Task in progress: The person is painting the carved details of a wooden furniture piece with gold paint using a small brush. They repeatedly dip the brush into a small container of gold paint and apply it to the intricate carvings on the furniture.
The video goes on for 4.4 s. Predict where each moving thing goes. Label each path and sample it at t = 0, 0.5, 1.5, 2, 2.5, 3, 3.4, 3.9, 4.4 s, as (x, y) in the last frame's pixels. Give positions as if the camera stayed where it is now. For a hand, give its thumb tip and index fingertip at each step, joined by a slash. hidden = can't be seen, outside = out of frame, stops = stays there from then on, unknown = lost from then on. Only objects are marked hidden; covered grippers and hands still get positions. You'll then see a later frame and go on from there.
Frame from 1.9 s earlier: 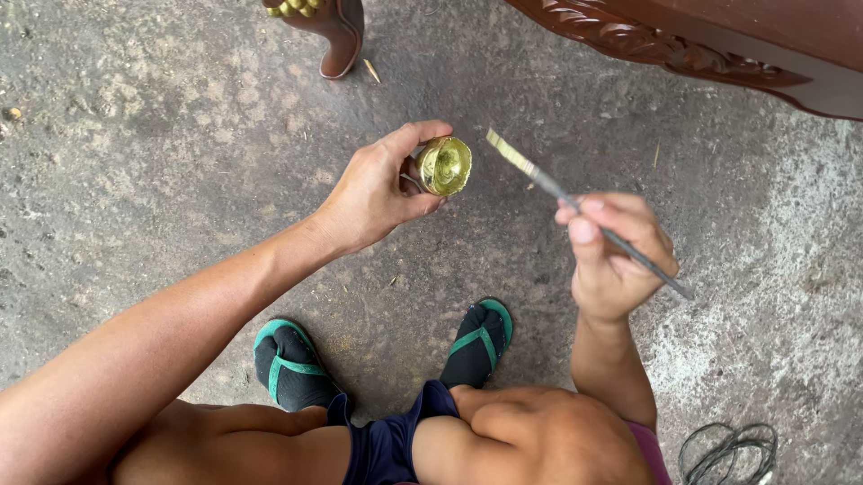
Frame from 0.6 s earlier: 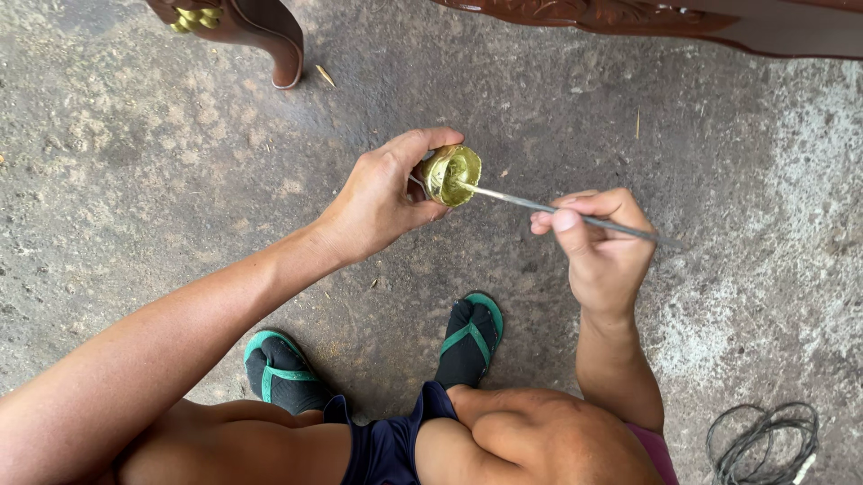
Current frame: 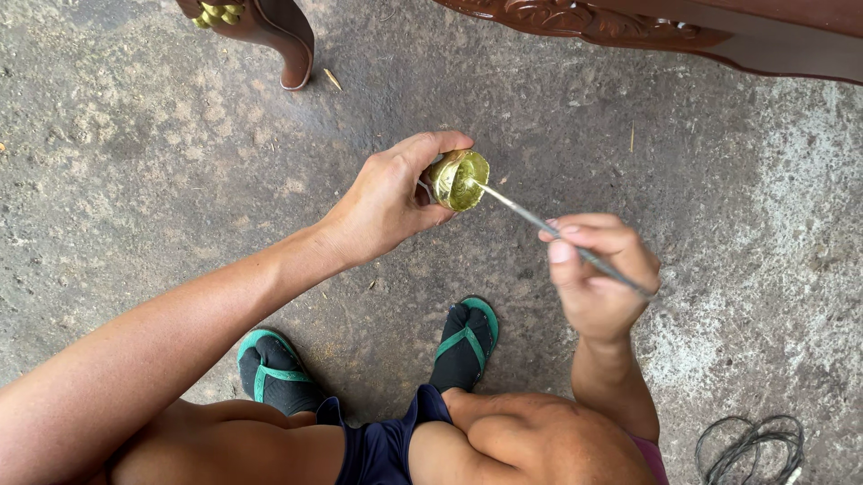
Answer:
small gold paint cup: (458, 179) (461, 182) (463, 147) (454, 158) (450, 164) stops
thin grey paintbrush: (561, 237) (540, 253) (599, 216) (580, 162) (565, 129) (579, 130) (589, 128) (584, 130) (579, 131)
left hand: (454, 210)/(469, 136) (455, 213)/(470, 140) (465, 194)/(462, 104) (458, 197)/(454, 111) (451, 197)/(451, 124) stops
right hand: (559, 240)/(571, 234) (511, 230)/(529, 228) (603, 226)/(616, 215) (580, 164)/(583, 165) (568, 123)/(557, 121) (578, 119)/(569, 123) (584, 114)/(578, 114) (577, 115)/(577, 118) (569, 112)/(567, 114)

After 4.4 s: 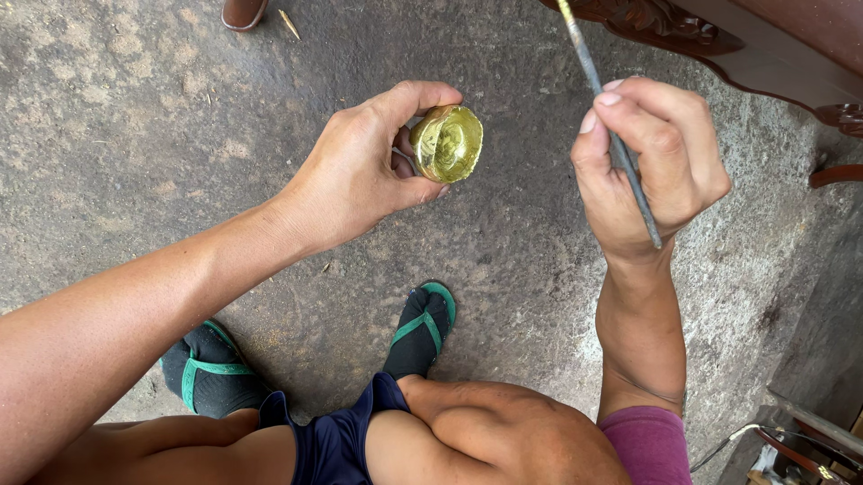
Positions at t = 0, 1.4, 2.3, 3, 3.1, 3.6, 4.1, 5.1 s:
small gold paint cup: (446, 144) (451, 145) (439, 135) (427, 139) (426, 138) (423, 138) stops
thin grey paintbrush: (610, 121) (592, 210) (608, 148) (604, 122) (607, 123) (620, 131) (619, 134) (603, 132)
left hand: (444, 185)/(453, 93) (447, 183)/(461, 94) (437, 182)/(443, 85) (428, 184)/(432, 91) (427, 183)/(433, 90) (422, 185)/(428, 93) stops
right hand: (598, 98)/(605, 101) (576, 203)/(588, 204) (603, 170)/(621, 164) (587, 125)/(608, 123) (593, 124)/(612, 124) (607, 125)/(625, 124) (606, 129)/(623, 128) (593, 161)/(616, 155)

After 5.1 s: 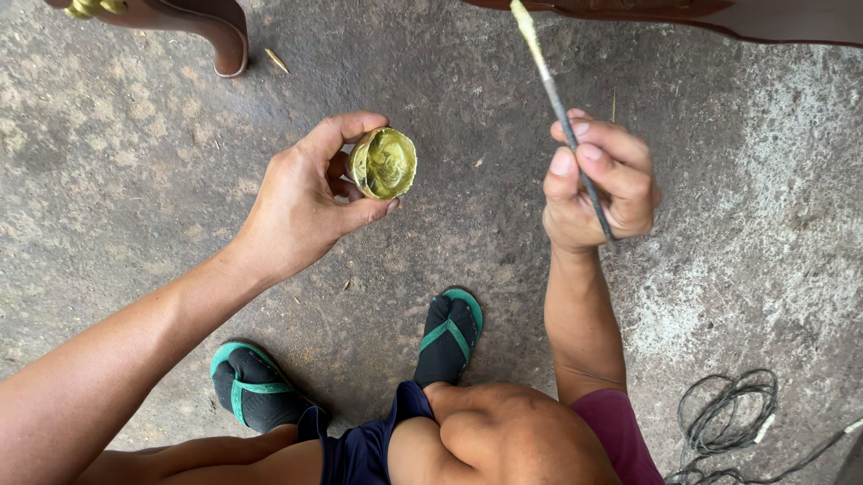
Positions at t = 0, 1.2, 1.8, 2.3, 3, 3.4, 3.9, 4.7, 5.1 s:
thin grey paintbrush: (566, 128) (569, 91) (576, 99) (573, 93) (578, 93) (569, 92) (573, 101) (567, 92) (569, 155)
right hand: (561, 160)/(585, 150) (586, 124)/(601, 110) (596, 129)/(613, 115) (592, 126)/(609, 112) (598, 131)/(613, 119) (586, 128)/(603, 114) (588, 131)/(604, 118) (579, 125)/(596, 111) (597, 173)/(605, 157)

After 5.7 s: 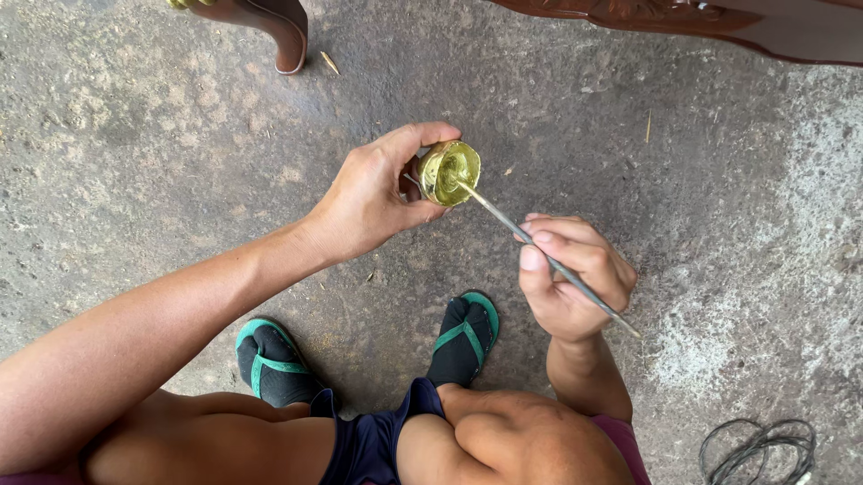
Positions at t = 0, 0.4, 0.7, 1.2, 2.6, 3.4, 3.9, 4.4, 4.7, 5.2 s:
small gold paint cup: (449, 174) (449, 179) (447, 179) (445, 171) (440, 171) (430, 172) stops
thin grey paintbrush: (547, 257) (534, 251) (542, 244) (581, 200) (639, 119) (600, 107) (606, 107) (606, 103) (639, 129) (655, 112)
left hand: (453, 205)/(457, 126) (440, 208)/(457, 135) (439, 209)/(455, 138) (443, 204)/(449, 127) (440, 208)/(444, 130) (431, 210)/(433, 138) (432, 210)/(431, 139) (430, 211)/(428, 139) (430, 211)/(431, 137) (433, 214)/(436, 138)
right hand: (529, 243)/(548, 238) (509, 232)/(530, 231) (515, 230)/(535, 229) (597, 194)/(596, 207) (638, 140)/(660, 137) (604, 131)/(626, 124) (611, 126)/(633, 120) (609, 119)/(630, 112) (649, 162)/(666, 151) (651, 130)/(682, 124)

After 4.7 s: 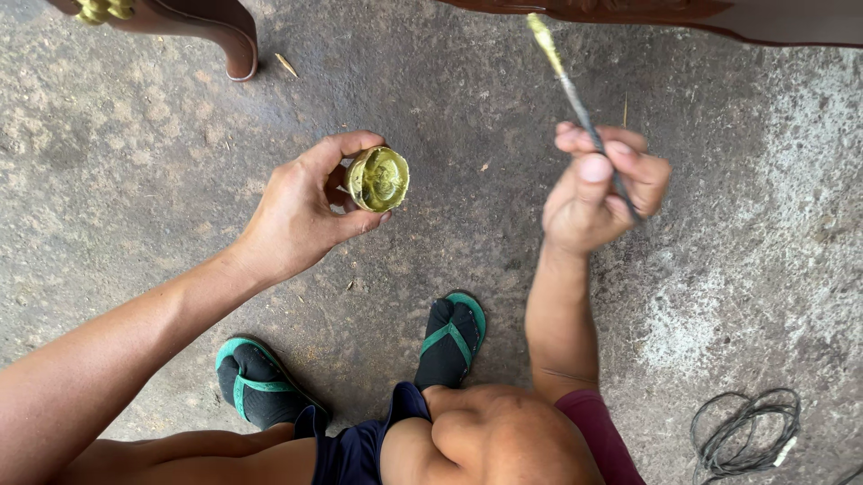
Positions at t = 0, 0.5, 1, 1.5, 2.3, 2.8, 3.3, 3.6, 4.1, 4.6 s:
small gold paint cup: (378, 179) (381, 181) (381, 181) (378, 180) (398, 177) (398, 181) (399, 181) (403, 177) (373, 175) (357, 171)
thin grey paintbrush: (588, 124) (602, 106) (616, 106) (617, 99) (502, 243) (508, 234) (537, 186) (536, 192) (559, 152) (547, 137)
left hand: (384, 218)/(378, 140) (387, 221)/(383, 141) (385, 220)/(381, 142) (384, 218)/(381, 142) (403, 214)/(396, 135) (400, 213)/(400, 138) (400, 214)/(399, 135) (404, 213)/(403, 131) (392, 231)/(363, 129) (382, 217)/(352, 124)
right hand: (600, 157)/(617, 145) (598, 125)/(630, 117) (613, 119)/(640, 113) (618, 116)/(642, 108) (472, 226)/(489, 223) (479, 218)/(496, 215) (551, 175)/(545, 187) (565, 181)/(554, 189) (562, 170)/(579, 165) (549, 155)/(565, 149)

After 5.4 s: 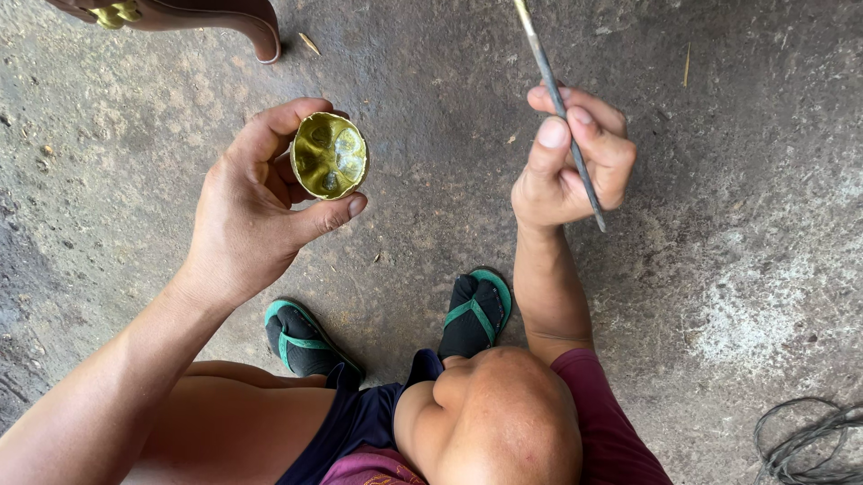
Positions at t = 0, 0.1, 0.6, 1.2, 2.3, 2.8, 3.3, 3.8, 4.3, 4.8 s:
small gold paint cup: (329, 156) (328, 155) (379, 170) (381, 176) (369, 170) (352, 168) (345, 169) stops
thin grey paintbrush: (562, 115) (555, 116) (521, 260) (492, 259) (545, 171) (570, 109) (555, 82) (555, 77) (568, 75) (568, 77)
left hand: (360, 200)/(325, 103) (362, 198)/(326, 99) (385, 202)/(377, 124) (380, 209)/(377, 130) (375, 207)/(363, 120) (374, 206)/(348, 115) (365, 207)/(336, 123) stops
right hand: (557, 124)/(577, 114) (551, 133)/(570, 123) (507, 263)/(530, 240) (457, 233)/(478, 224) (568, 157)/(565, 181) (577, 130)/(598, 122) (561, 116)/(584, 101) (563, 106)/(586, 95) (574, 99)/(597, 86) (578, 106)/(597, 96)

